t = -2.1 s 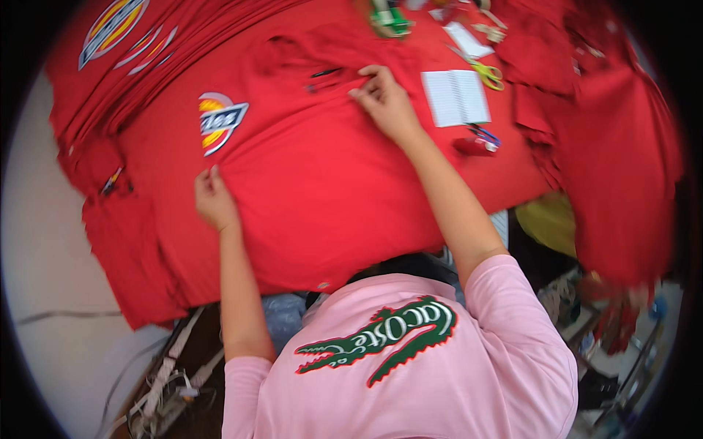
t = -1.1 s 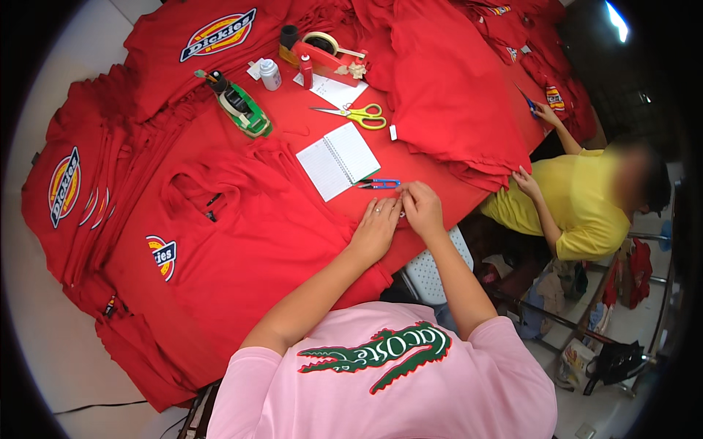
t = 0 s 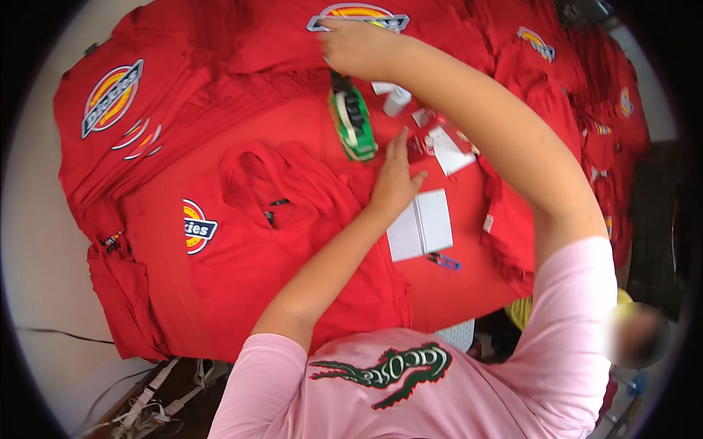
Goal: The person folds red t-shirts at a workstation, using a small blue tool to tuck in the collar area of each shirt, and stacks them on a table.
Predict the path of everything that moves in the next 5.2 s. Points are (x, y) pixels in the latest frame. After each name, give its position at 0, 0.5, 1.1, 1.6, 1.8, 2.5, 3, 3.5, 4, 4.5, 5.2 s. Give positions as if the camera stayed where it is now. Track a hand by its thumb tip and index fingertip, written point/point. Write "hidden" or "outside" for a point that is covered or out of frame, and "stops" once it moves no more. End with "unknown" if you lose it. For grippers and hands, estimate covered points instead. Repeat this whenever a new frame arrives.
red Dickies logo tank top: (291, 258) (302, 266) (306, 283) (290, 312) (291, 316) (286, 327) (282, 290) (274, 413) outside (284, 345) (288, 282)
blue thread snips: (444, 261) (440, 259) (323, 275) (257, 301) (262, 304) (301, 279) (313, 342) (405, 390) (562, 426) (441, 355) (286, 340)
yellow-handled scissors: (373, 24) hidden hidden (334, 75) stops
left hand: (422, 171)/(404, 130) (241, 260)/(240, 250) (257, 260)/(260, 251) (244, 289)/(248, 277) (250, 294)/(248, 282) (232, 296)/(223, 280) (226, 349)/(220, 347) (319, 397)/(287, 369) outside (233, 403)/(234, 398) (286, 324)/(273, 304)
right hand: (348, 59)/(341, 57) (445, 261)/(445, 245) (326, 275)/(322, 260) (263, 299)/(259, 292) (261, 307)/(260, 295) (292, 278)/(296, 262) (305, 346)/(292, 325) outside (554, 420)/(551, 409) (439, 344)/(434, 348) (301, 329)/(277, 317)

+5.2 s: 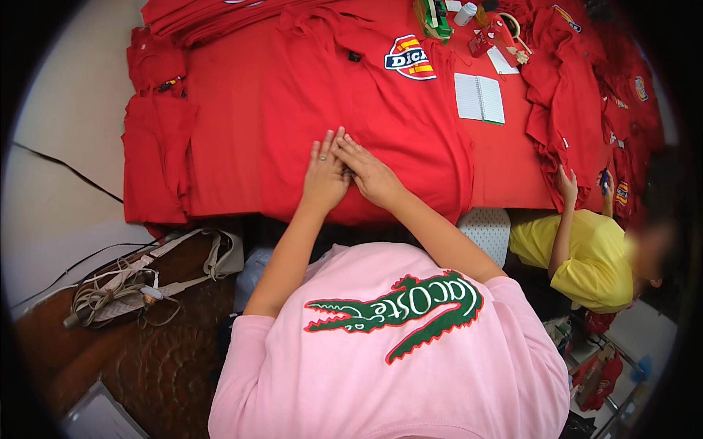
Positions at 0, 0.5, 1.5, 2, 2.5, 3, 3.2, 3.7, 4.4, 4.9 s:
red Dickies logo tank top: (362, 121) (357, 124) (362, 134) (369, 140) (353, 138) (366, 112) (366, 114) (364, 91) outside outside
blue thread snips: (350, 172) hidden hidden (496, 155) (495, 158) stops
left hand: (347, 167)/(343, 137) (334, 163)/(324, 134) (337, 100)/(331, 75) (282, 118)/(269, 106) (236, 99)/(235, 111) (326, 137)/(327, 125) (353, 170)/(354, 156) (276, 29)/(274, 25) (63, 66)/(67, 60) unknown
right hand: (368, 165)/(350, 141) (400, 154)/(393, 127) (411, 80)/(412, 67) (489, 152)/(495, 147) (477, 126)/(481, 131) (448, 136)/(449, 130) (422, 172)/(422, 167) (365, 185)/(360, 151) (606, 41)/(603, 25) unknown

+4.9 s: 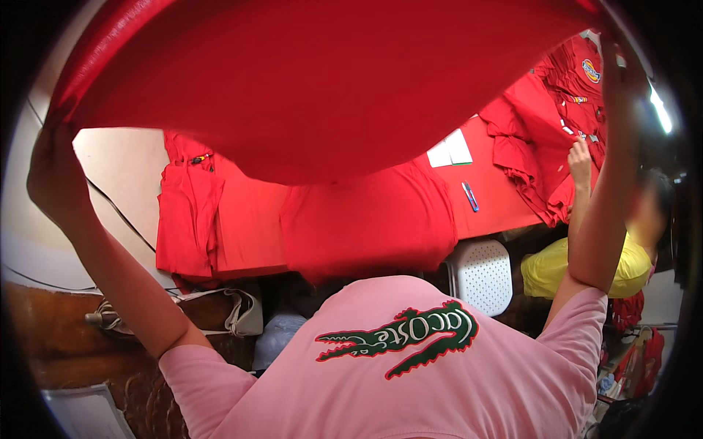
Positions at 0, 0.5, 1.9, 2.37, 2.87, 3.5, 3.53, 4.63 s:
red Dickies logo tank top: (324, 77) (374, 165) (368, 223) (364, 203) (363, 194) (354, 173) (355, 175) (339, 133)
left hand: (59, 126)/(55, 114) (110, 83)/(130, 64) (284, 329)/(286, 330) (288, 249)/(286, 248) (320, 149)/(320, 146) (274, 116)/(287, 114) (277, 124)/(290, 121) (239, 83)/(266, 78)

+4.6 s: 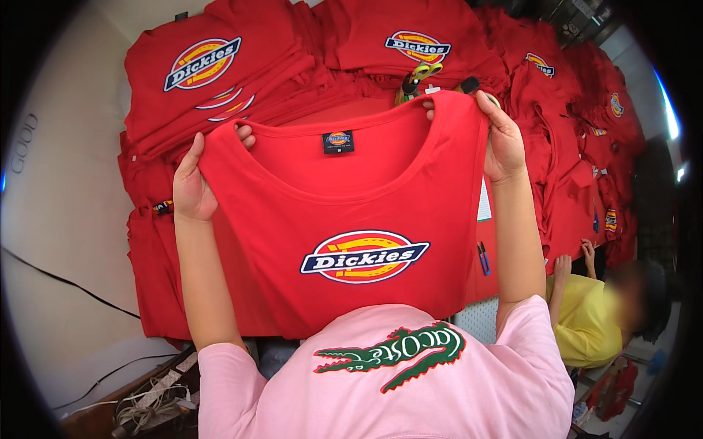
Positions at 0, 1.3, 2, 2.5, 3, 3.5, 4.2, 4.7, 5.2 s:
red Dickies logo tank top: (357, 247) (345, 288) (357, 288) (353, 238) (356, 249) (364, 249) (363, 261) (383, 344) (139, 113)
left hand: (197, 136)/(237, 124) (398, 339)/(389, 247) (114, 183)/(209, 129) (213, 137)/(267, 131) (260, 220)/(272, 217) (257, 261)/(255, 258) (271, 285)/(273, 283) (233, 332)/(241, 322) (38, 160)/(51, 147)
right hand: (484, 94)/(442, 98) (404, 339)/(388, 246) (511, 102)/(471, 94) (409, 109)/(400, 112) (418, 169)/(417, 169) (447, 238)/(455, 227) (445, 248)/(445, 238) (519, 266)/(515, 267) outside

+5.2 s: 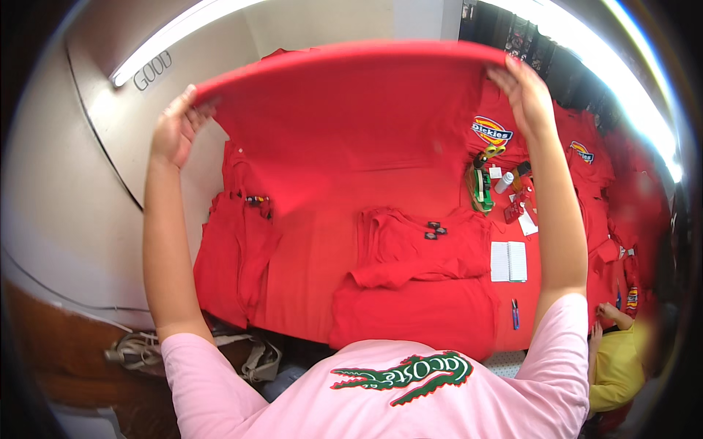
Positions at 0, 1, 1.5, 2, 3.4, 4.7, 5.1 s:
red Dickies logo tank top: (346, 110) (329, 128) stops
plain red tank top: (415, 291) (415, 291) (439, 321) (432, 321) (435, 311) (425, 327) (418, 329)
left hand: (191, 91)/(205, 92) (333, 316)/(331, 309) (391, 271)/(390, 248) (341, 284)/(331, 279) (357, 247)/(377, 251) (351, 333)/(351, 323) (340, 343)/(338, 328)
right hand: (509, 62)/(498, 57) (505, 292)/(507, 287) (485, 304)/(493, 299) (484, 307)/(489, 307) (498, 259)/(487, 259) (492, 333)/(494, 326) (501, 345)/(500, 339)

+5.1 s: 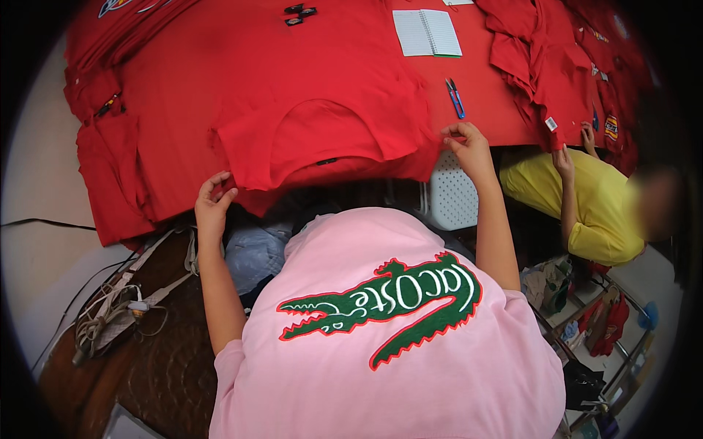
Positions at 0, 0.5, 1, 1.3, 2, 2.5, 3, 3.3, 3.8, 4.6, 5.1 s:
plain red tank top: (324, 137) (328, 140) (329, 130) (327, 145) (311, 58) (321, 69) (305, 52) (297, 42) (281, 64) (112, 163) (48, 181)
left hand: (235, 190)/(227, 174) (246, 187)/(228, 165) (237, 184)/(223, 179) (217, 200)/(214, 192) (202, 58)/(198, 46) (206, 136)/(204, 134) (207, 37)/(204, 40) (186, 30)/(194, 29) (69, 202)/(84, 192) (32, 195)/(40, 180) (46, 245)/(52, 240)
right hand: (448, 142)/(444, 133) (422, 144)/(423, 136) (445, 117)/(446, 110) (445, 152)/(448, 148) (408, 25)/(407, 13) (427, 93)/(434, 85) (402, 4)/(406, 8) outside outside (129, 37)/(125, 19) (72, 227)/(58, 238)

